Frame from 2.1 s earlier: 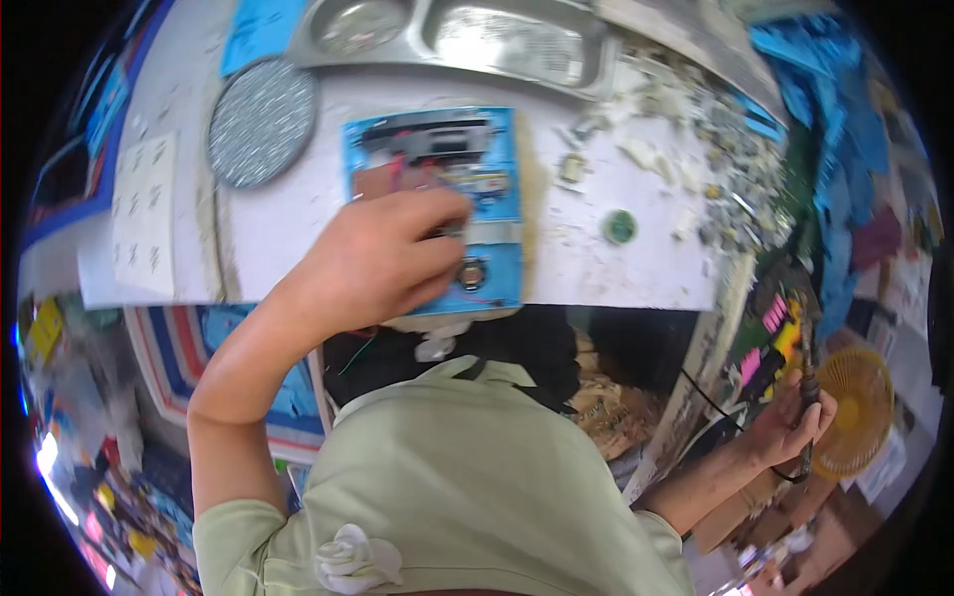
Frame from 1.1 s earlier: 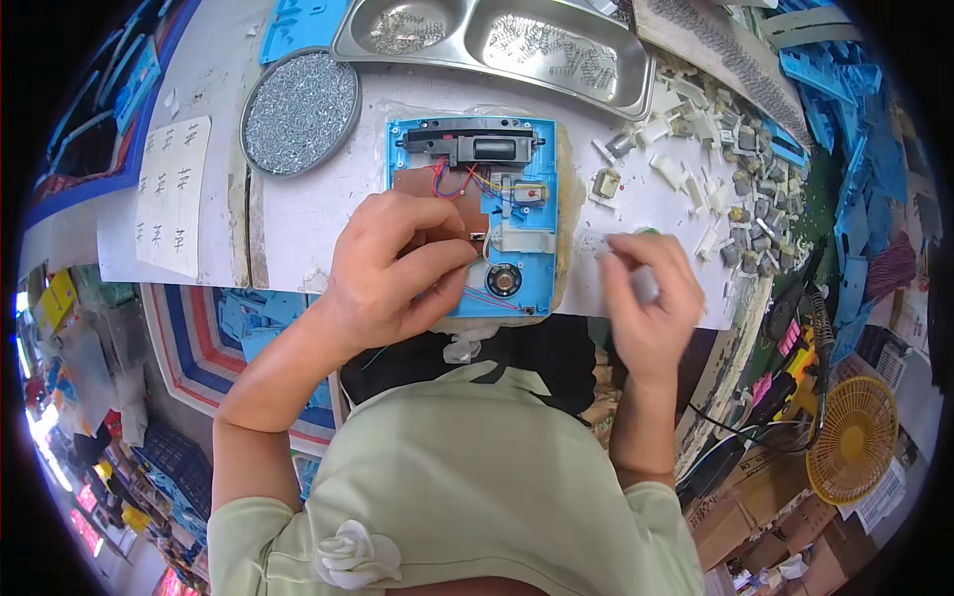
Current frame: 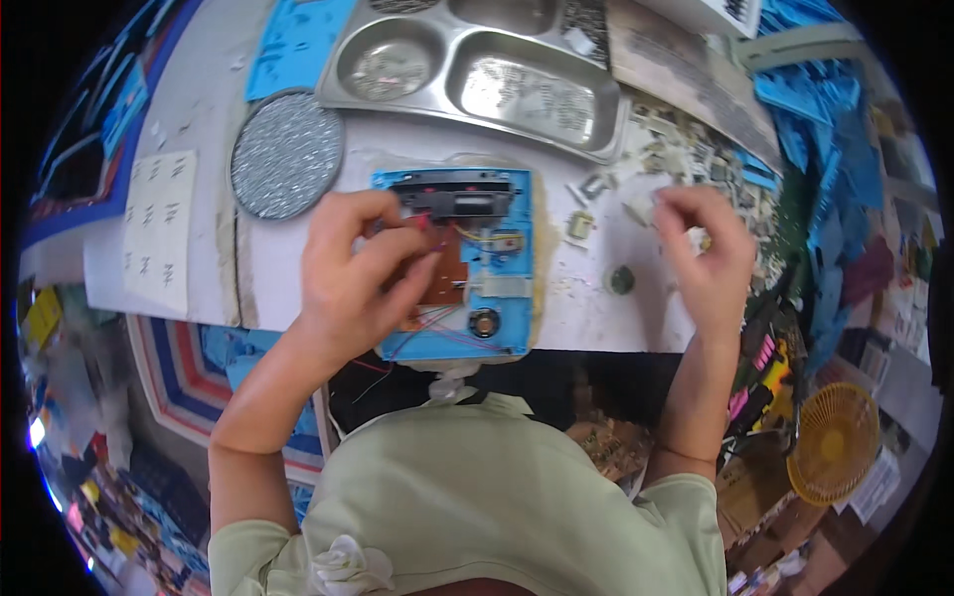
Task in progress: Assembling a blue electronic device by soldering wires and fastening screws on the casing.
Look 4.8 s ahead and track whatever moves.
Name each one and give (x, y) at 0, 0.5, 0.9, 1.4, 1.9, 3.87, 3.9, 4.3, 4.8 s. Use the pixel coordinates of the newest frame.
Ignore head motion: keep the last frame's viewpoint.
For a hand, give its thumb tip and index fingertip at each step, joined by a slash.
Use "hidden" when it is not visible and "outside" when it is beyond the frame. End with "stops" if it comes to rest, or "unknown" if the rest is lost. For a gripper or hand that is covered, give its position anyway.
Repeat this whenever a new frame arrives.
blue device casing with circuit board: (455, 264) (456, 263) (454, 263) (453, 262) (457, 264) (440, 311) stops
blue plastic back cover: (298, 45) (298, 45) (298, 45) (298, 45) (298, 45) (470, 103) (471, 112) (503, 238) (468, 251)
small white plastic piece: (660, 198) (509, 240) (509, 240) (512, 237) (518, 236) hidden hidden hidden hidden
left hand: (421, 255)/(419, 240) (458, 261)/(461, 243) (475, 265)/(488, 236) (479, 264)/(495, 237) (483, 261)/(499, 233) (327, 145)/(373, 122) (319, 150)/(366, 125) (451, 272)/(406, 168) (415, 288)/(378, 209)
right hand: (659, 214)/(661, 195) (510, 256)/(531, 233) (521, 242)/(544, 245) (534, 238)/(556, 238) (534, 238)/(553, 242) (611, 179)/(622, 89) (624, 161)/(634, 68) (554, 299)/(580, 237) (519, 292)/(512, 248)

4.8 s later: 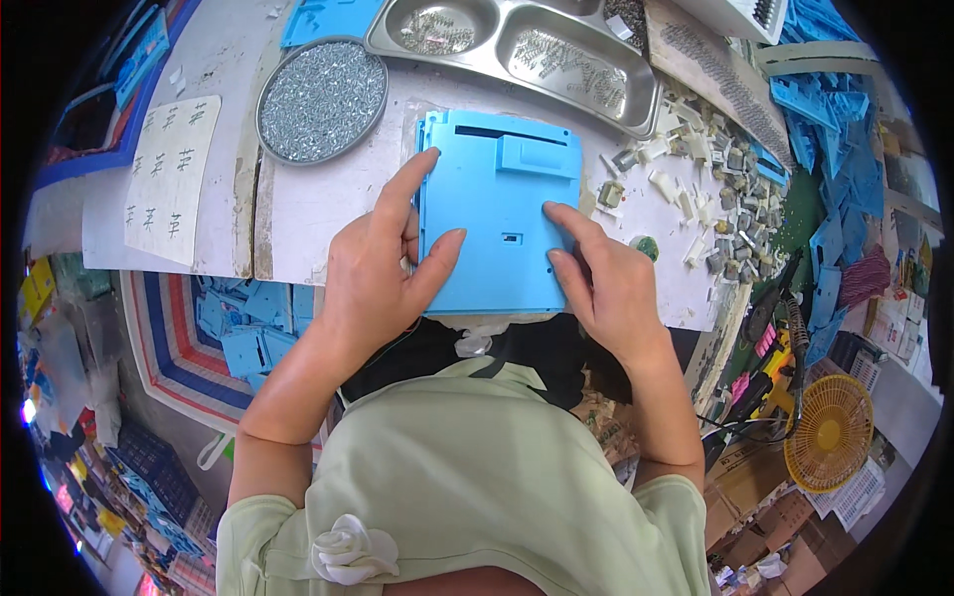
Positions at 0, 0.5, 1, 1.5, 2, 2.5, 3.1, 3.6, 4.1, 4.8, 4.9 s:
left hand: (453, 239)/(426, 155) (442, 245)/(413, 174) (425, 271)/(413, 212) (318, 129)/(312, 123) (324, 106)/(310, 105) (341, 105)/(334, 107) (428, 157)/(418, 165) (440, 168)/(447, 202) (460, 142)/(430, 143) (333, 111)/(319, 105) (334, 112)/(319, 109)
right hand: (553, 253)/(552, 208) (555, 259)/(553, 220) (558, 260)/(539, 214) (568, 249)/(564, 224) (364, 71)/(367, 73) (593, 139)/(591, 129) (601, 146)/(602, 133) (463, 200)/(462, 168) (568, 193)/(575, 176) (582, 234)/(584, 224) (583, 235)/(586, 226)

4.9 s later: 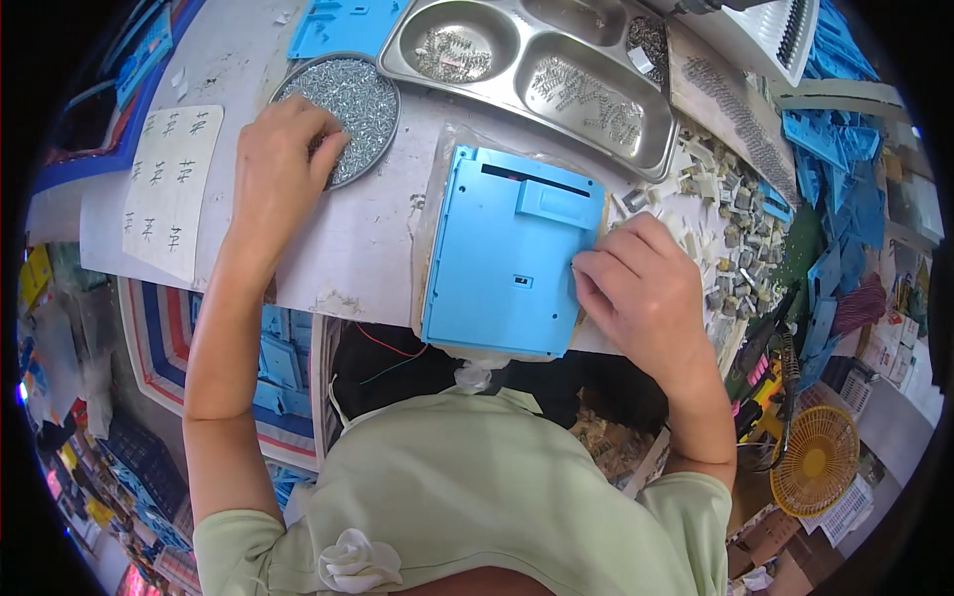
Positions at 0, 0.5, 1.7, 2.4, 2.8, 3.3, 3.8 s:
gray electric screwdriver: (713, 6) hidden hidden (773, 515) (768, 493) (787, 481) (802, 465)
left hand: (341, 133)/(326, 129) (474, 244)/(461, 234) (315, 112)/(309, 111) (535, 341)/(541, 326) (536, 349)/(544, 334) (521, 330)/(533, 327) (514, 317)/(532, 312)

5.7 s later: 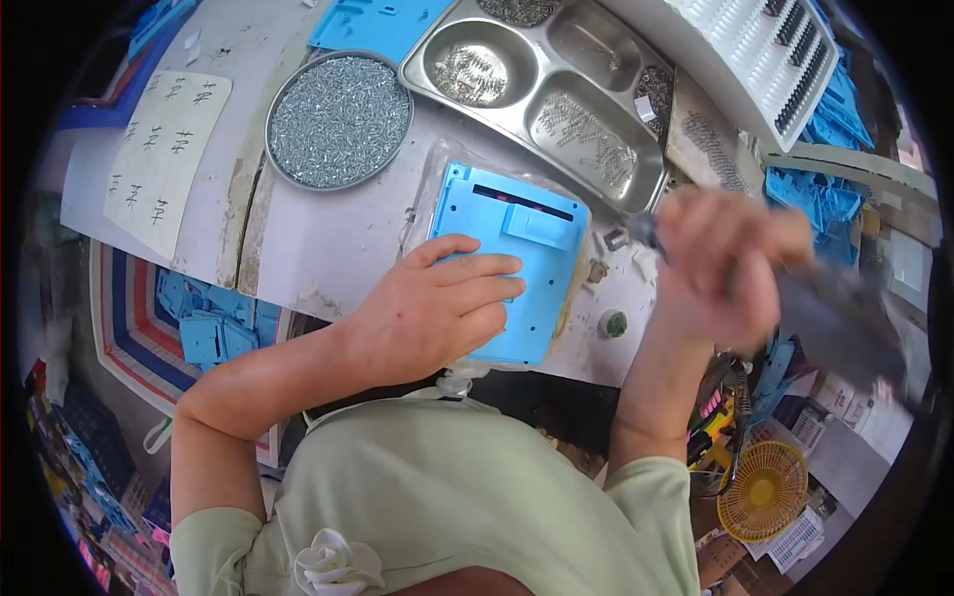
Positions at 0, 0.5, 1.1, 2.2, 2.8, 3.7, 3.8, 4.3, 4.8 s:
blue plastic back cover: (502, 261) (508, 259) (482, 265) stops
gray electric screwdriver: (790, 298) (810, 293) (654, 327) (624, 214) (599, 341) (522, 470) (562, 476) (507, 526) (360, 550)
left hand: (483, 331)/(482, 326) (490, 329)/(497, 320) (461, 283)/(462, 265) (384, 208)/(380, 198) (426, 259)/(423, 243) (377, 201)/(363, 191) (400, 275)/(391, 259) (418, 328)/(427, 316) (375, 261)/(394, 231)
right hand: (720, 285)/(724, 272) (773, 325)/(775, 230) (639, 430)/(633, 310) (453, 197)/(503, 187) (506, 430)/(525, 261) (462, 472)/(484, 387) (519, 514)/(527, 406) (487, 564)/(502, 453) (372, 469)/(408, 439)

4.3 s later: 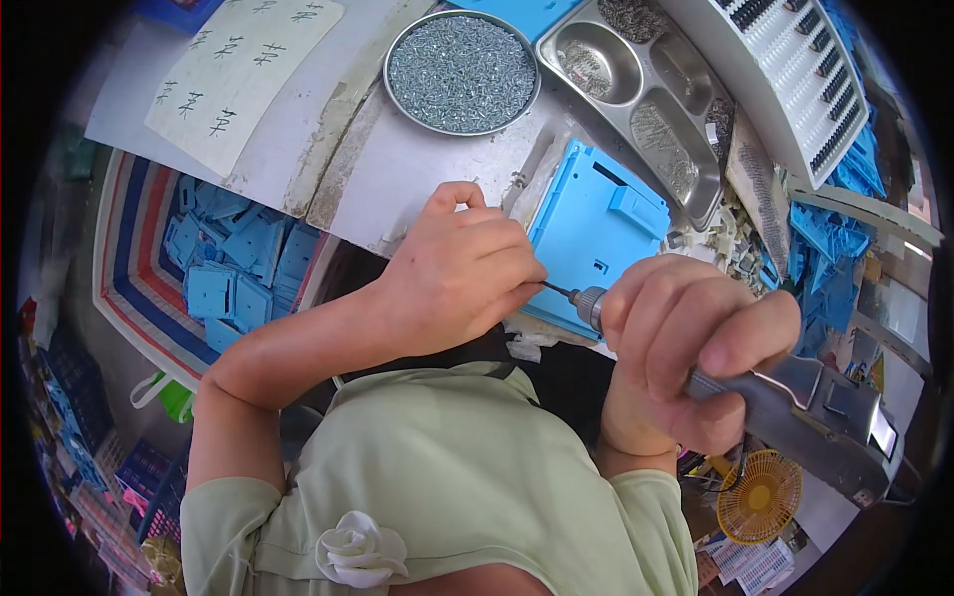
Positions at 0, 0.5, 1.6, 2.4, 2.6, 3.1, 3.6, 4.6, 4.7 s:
gray electric screwdriver: (760, 395) (641, 457) (790, 397) (845, 351) (843, 339) (842, 358) (838, 206) stops
blue device casing with circuit board: hidden hidden hidden hidden hidden hidden outside (579, 248) (579, 249)
left hand: (517, 288)/(537, 274) (494, 211)/(530, 185) (588, 263)/(625, 228) (186, 247)/(158, 262) unknown
right hand: (724, 453)/(726, 353) (515, 414)/(557, 380) (734, 374)/(732, 348) (823, 329)/(813, 296) (814, 316)/(803, 282) (813, 335)/(814, 306) (562, 224)/(607, 123) (615, 290)/(627, 304) (611, 301)/(622, 313)

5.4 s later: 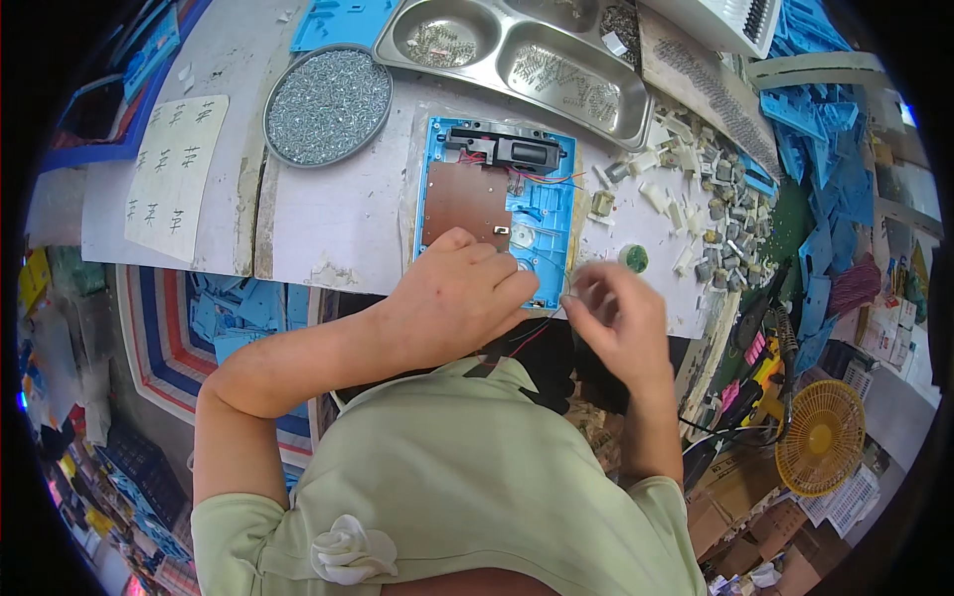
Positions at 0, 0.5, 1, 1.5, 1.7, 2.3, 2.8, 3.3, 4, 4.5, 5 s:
small round black speaker: hidden hidden hidden hidden hidden hidden (564, 243) (516, 273) stops
white plastic latch: hidden hidden hidden hidden hidden hidden hidden hidden (702, 227) (594, 306) (533, 311)
left hand: (517, 315)/(526, 290) (510, 349)/(512, 333) (398, 323)/(393, 315) (427, 323)/(427, 304) (433, 320)/(433, 302) (432, 324)/(432, 306) (425, 316)/(427, 297) (422, 314)/(427, 298) (561, 96)/(552, 88) (497, 233)/(517, 205) (493, 294)/(494, 280)
right hand: (572, 302)/(583, 283) (547, 247)/(540, 219) (450, 317)/(439, 282) (450, 326)/(447, 296) (674, 99)/(673, 91) unknown

